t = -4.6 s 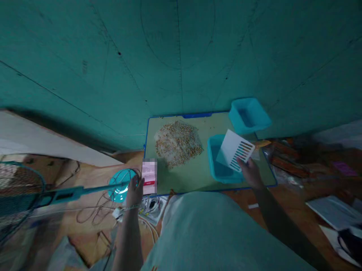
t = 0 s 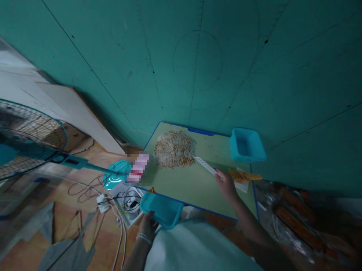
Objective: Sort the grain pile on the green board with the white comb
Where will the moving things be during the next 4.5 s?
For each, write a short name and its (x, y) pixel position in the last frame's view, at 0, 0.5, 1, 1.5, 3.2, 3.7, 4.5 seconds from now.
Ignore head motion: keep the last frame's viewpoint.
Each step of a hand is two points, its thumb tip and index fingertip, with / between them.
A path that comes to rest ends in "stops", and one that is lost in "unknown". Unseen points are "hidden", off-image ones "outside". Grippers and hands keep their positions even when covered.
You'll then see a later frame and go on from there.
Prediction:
white slotted comb: (208, 167) (204, 166) (200, 172) (196, 177) (178, 197) (185, 189) (209, 176)
turquoise plastic tray: (162, 209) (162, 210) (162, 205) (160, 203) (173, 208) (173, 208) (170, 205)
left hand: (155, 212)/(153, 210) (156, 214)/(154, 211) (158, 211)/(158, 212) (156, 203)/(150, 198) (158, 206)/(159, 197) (156, 209)/(160, 199) (156, 204)/(158, 196)
right hand: (216, 174)/(211, 169) (213, 174)/(207, 169) (210, 180)/(204, 174) (205, 185)/(201, 180) (188, 208)/(180, 201) (194, 198)/(190, 192) (215, 186)/(212, 181)

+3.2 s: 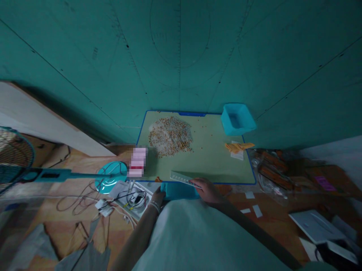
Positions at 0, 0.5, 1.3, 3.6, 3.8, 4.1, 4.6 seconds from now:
white slotted comb: (184, 179) (190, 171) (208, 154) (187, 171) (193, 168) (195, 173) (183, 187)
right hand: (196, 186)/(187, 182) (200, 176)/(195, 172) (216, 161)/(212, 158) (199, 176)/(191, 173) (204, 174)/(197, 171) (207, 180)/(199, 176) (197, 191)/(187, 188)

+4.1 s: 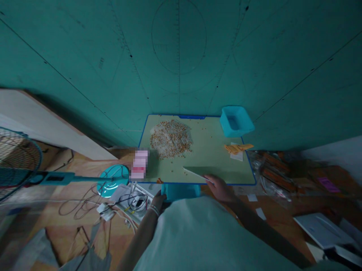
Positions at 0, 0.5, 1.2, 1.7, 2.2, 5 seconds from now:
white slotted comb: (196, 174) (183, 187) (186, 158) (178, 166) (176, 174) (170, 172)
turquoise plastic tray: (181, 192) (179, 193) (175, 192) stops
left hand: (167, 196)/(167, 188) (166, 196)/(164, 189) (162, 198)/(161, 190) stops
right hand: (207, 181)/(200, 177) (197, 191)/(188, 189) (195, 162)/(189, 159) (190, 168)/(183, 167) (188, 176)/(180, 175) (181, 172)/(174, 172)

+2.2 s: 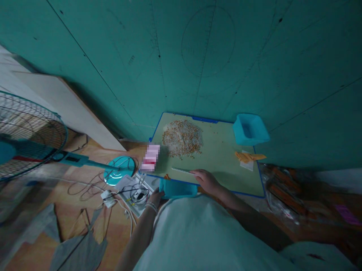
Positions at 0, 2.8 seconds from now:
right hand: (195, 176)/(187, 173) (189, 171)/(182, 170)

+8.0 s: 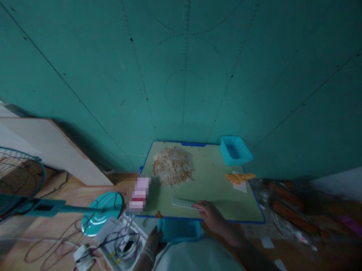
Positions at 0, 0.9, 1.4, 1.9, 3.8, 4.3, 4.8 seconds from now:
white slotted comb: (186, 204) (184, 207) (205, 181) (199, 185) (199, 211) (219, 182) (211, 189)
right hand: (201, 212)/(191, 207) (202, 213)/(192, 209) (213, 187)/(209, 183) (207, 191)/(203, 187) (209, 209)/(206, 208) (224, 183)/(223, 182) (218, 191)/(217, 189)

